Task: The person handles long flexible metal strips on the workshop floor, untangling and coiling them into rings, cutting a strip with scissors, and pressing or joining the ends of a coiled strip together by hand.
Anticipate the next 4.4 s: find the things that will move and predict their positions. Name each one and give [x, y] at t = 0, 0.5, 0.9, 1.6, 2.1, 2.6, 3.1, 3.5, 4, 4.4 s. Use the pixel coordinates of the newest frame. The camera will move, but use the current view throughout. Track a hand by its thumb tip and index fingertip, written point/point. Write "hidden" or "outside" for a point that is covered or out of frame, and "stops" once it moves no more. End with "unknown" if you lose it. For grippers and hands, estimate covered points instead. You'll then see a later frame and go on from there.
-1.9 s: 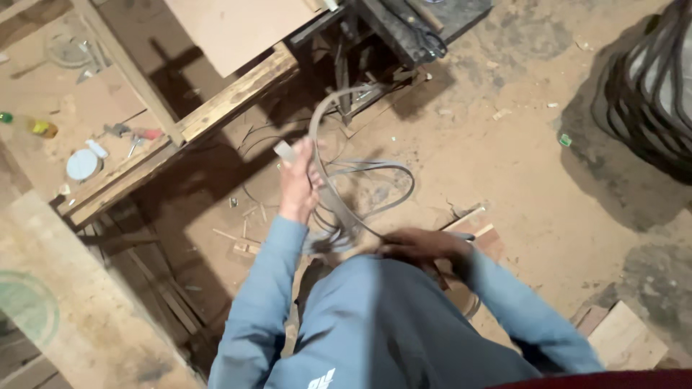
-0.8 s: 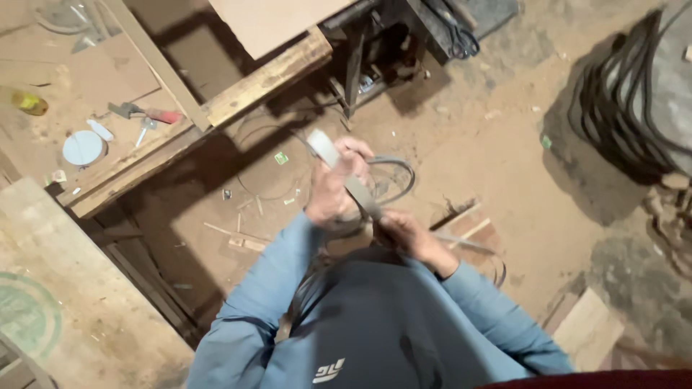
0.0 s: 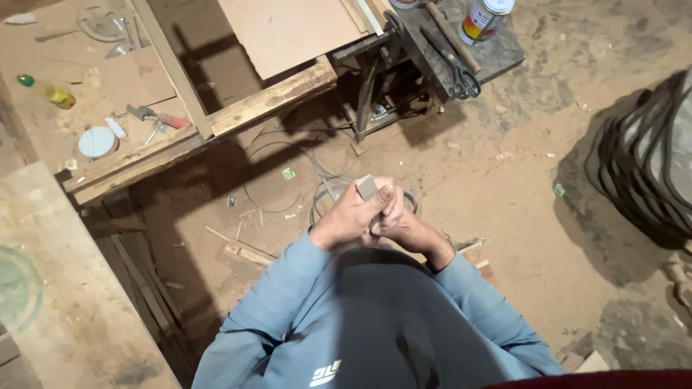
bunch of long grey flexible strips: [368, 191] [360, 199] [342, 210] [177, 159] [342, 193] [220, 138] [339, 155] [345, 195] [355, 190] [277, 160]
left hand: [390, 189]/[383, 213] [337, 164]/[360, 185] [280, 143]/[297, 184] outside [319, 157]/[320, 170] outside [95, 130]/[140, 149] [340, 156]/[344, 171] [365, 174]/[349, 183] outside/[25, 61]
right hand: [374, 229]/[364, 223] [361, 211]/[357, 206] [345, 229]/[348, 242] [389, 246]/[394, 252] [351, 203]/[355, 215] [426, 236]/[438, 246] [438, 202]/[447, 218] [353, 203]/[367, 214] [365, 194]/[376, 211] [462, 235]/[473, 248]

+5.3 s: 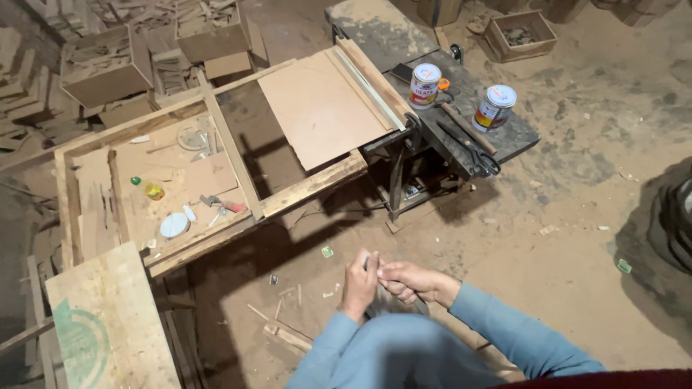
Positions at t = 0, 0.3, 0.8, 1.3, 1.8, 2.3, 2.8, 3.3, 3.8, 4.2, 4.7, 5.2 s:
bunch of long grey flexible strips: [379, 274] [390, 268] [376, 265] [375, 273] [346, 276] [341, 287] [357, 294] [382, 269] [426, 244] [429, 219] [403, 220] [395, 231]
large black scissors: [476, 155] [476, 155] [476, 155] [476, 155] [476, 155] [476, 155] [476, 155] [476, 155] [476, 155] [476, 162] [469, 183] [468, 265]
left hand: [374, 251]/[374, 261] [371, 240]/[369, 241] [252, 209]/[262, 218] [369, 253]/[369, 260] [265, 211]/[268, 216] [259, 232]/[263, 244] [365, 287]/[359, 288] [368, 258]/[359, 262] [437, 252]/[419, 236] [429, 224]/[421, 213] [402, 218]/[393, 211] [394, 214]/[388, 206]
right hand: [380, 278]/[387, 286] [408, 276]/[413, 290] [513, 316]/[518, 331] [379, 279]/[382, 289] [433, 325]/[443, 347] [435, 335]/[446, 361] [364, 305]/[369, 317] [408, 268]/[421, 286] [434, 238]/[446, 253] [469, 169]/[476, 160] [466, 193]/[463, 200] [502, 288]/[474, 312]

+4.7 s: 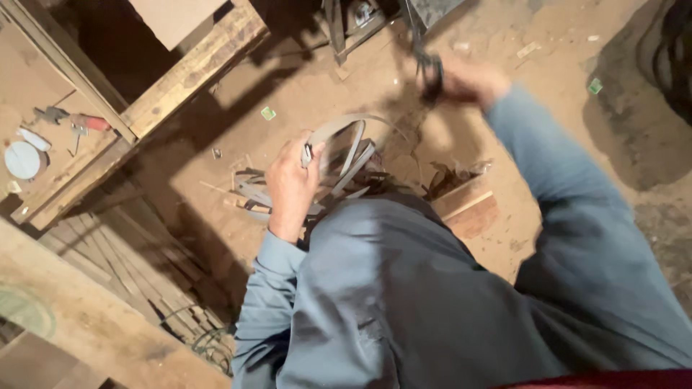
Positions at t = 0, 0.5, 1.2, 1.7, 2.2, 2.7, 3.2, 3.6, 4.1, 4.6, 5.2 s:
bunch of long grey flexible strips: [324, 146] [315, 160] [320, 169] [319, 169] [317, 172] [308, 164] [259, 176] [189, 228] [165, 225] [198, 169] [217, 186]
large black scissors: [425, 63] [403, 229] [382, 209] [371, 209] [427, 6] outside stops
single long grey flexible strip: hidden hidden hidden hidden hidden hidden [261, 158] [228, 162] [275, 244] [322, 247] [322, 247]
left hand: [321, 144]/[309, 132] [311, 136]/[301, 122] [317, 164]/[311, 148] [315, 169]/[308, 154] [308, 179]/[299, 164] [308, 165]/[297, 152] [244, 187]/[251, 158] [128, 205]/[178, 193] [100, 191]/[151, 208] [180, 191]/[192, 169] [197, 200]/[218, 178]
right hand: [421, 75]/[417, 83] [442, 250]/[409, 260] [400, 213]/[388, 233] [374, 230]/[387, 247] [417, 26]/[432, 20] [330, 168]/[317, 153] [293, 189]/[287, 183] [293, 182]/[290, 181] [270, 191]/[264, 163] [253, 193]/[248, 175] [263, 189]/[261, 184]

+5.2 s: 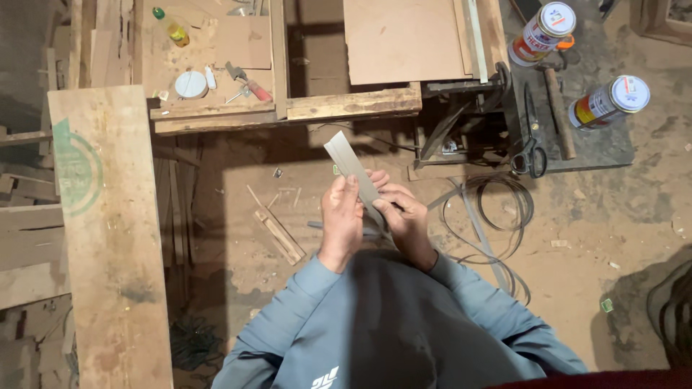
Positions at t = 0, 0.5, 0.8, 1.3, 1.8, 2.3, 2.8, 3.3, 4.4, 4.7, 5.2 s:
bunch of long grey flexible strips: [357, 178] [338, 189] [339, 182] [342, 233] [344, 154] [342, 153] [341, 199] [366, 267] [393, 210] [417, 194] [359, 229]
left hand: [349, 176]/[367, 173] [329, 181]/[348, 178] [324, 178]/[341, 171] [327, 250]/[335, 249] [346, 186]/[351, 193] [349, 178]/[352, 176] [344, 218]/[322, 199] [346, 256]/[315, 268] [389, 205]/[382, 195] [379, 177]/[400, 174] [348, 240]/[354, 205]
right hand: [379, 202]/[379, 198] [452, 184]/[476, 169] [359, 225]/[364, 200] [359, 247]/[362, 230] [344, 206]/[335, 204] [352, 206]/[341, 226] [368, 251]/[376, 236] [385, 240]/[373, 228] [402, 225]/[421, 210] [410, 223]/[436, 206] [374, 236]/[382, 222]

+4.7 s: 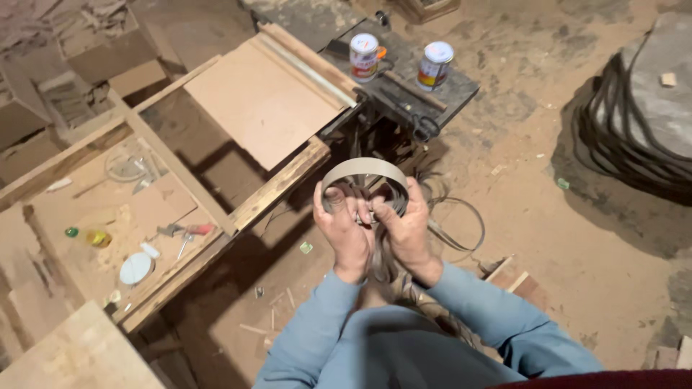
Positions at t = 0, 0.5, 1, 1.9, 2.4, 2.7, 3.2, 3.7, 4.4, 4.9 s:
bunch of long grey flexible strips: [364, 189] [351, 253] [350, 238] [382, 225] [358, 186] [353, 184] [354, 190] [394, 272] [334, 319] [324, 226]
left hand: [332, 198]/[344, 188] [350, 269]/[333, 241] [345, 244]/[335, 236] [396, 234]/[366, 221] [318, 181]/[333, 184] [309, 190]/[336, 190] [367, 237]/[392, 226] [380, 274]/[389, 279] [323, 331]/[316, 333] [310, 231]/[295, 227]
right hand: [376, 208]/[383, 187] [365, 248]/[362, 233] [367, 248]/[365, 230] [376, 238]/[381, 200] [372, 202]/[381, 174] [362, 203]/[370, 183] [357, 183]/[366, 183] [391, 256]/[398, 260] [353, 321]/[325, 300] [345, 237]/[327, 224]

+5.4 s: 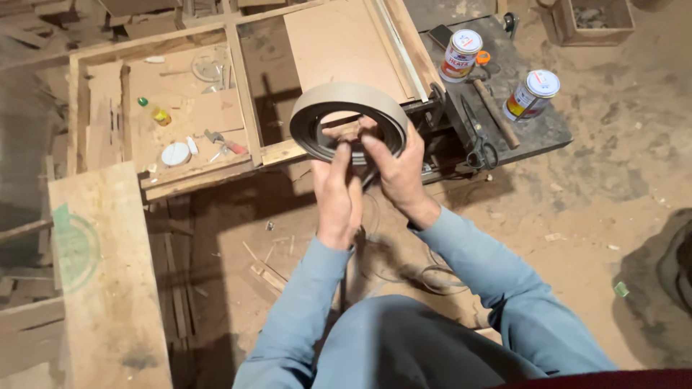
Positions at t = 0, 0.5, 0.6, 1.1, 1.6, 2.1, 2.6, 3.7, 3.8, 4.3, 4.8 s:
bunch of long grey flexible strips: [349, 123] [342, 135] [369, 152] [409, 253] [324, 289] [268, 263] [299, 216] [371, 101] [369, 105] [432, 222] [422, 238]
left hand: [342, 162]/[328, 145] [332, 187]/[357, 158] [334, 187]/[357, 163] [389, 246]/[387, 245] [325, 276]/[319, 268] [259, 273]/[257, 269] [296, 209]/[285, 191] [395, 212]/[417, 217] [392, 199]/[421, 199] [397, 242]/[400, 221] [376, 237]/[374, 229]
right hand: [365, 136]/[369, 122] [350, 133]/[356, 123] [372, 147]/[376, 137] [412, 244]/[410, 238] [336, 286]/[328, 283] [262, 290]/[240, 239] [309, 226]/[302, 198] [380, 105]/[388, 97] [381, 110]/[389, 101] [450, 222]/[450, 215] [439, 230]/[438, 227]

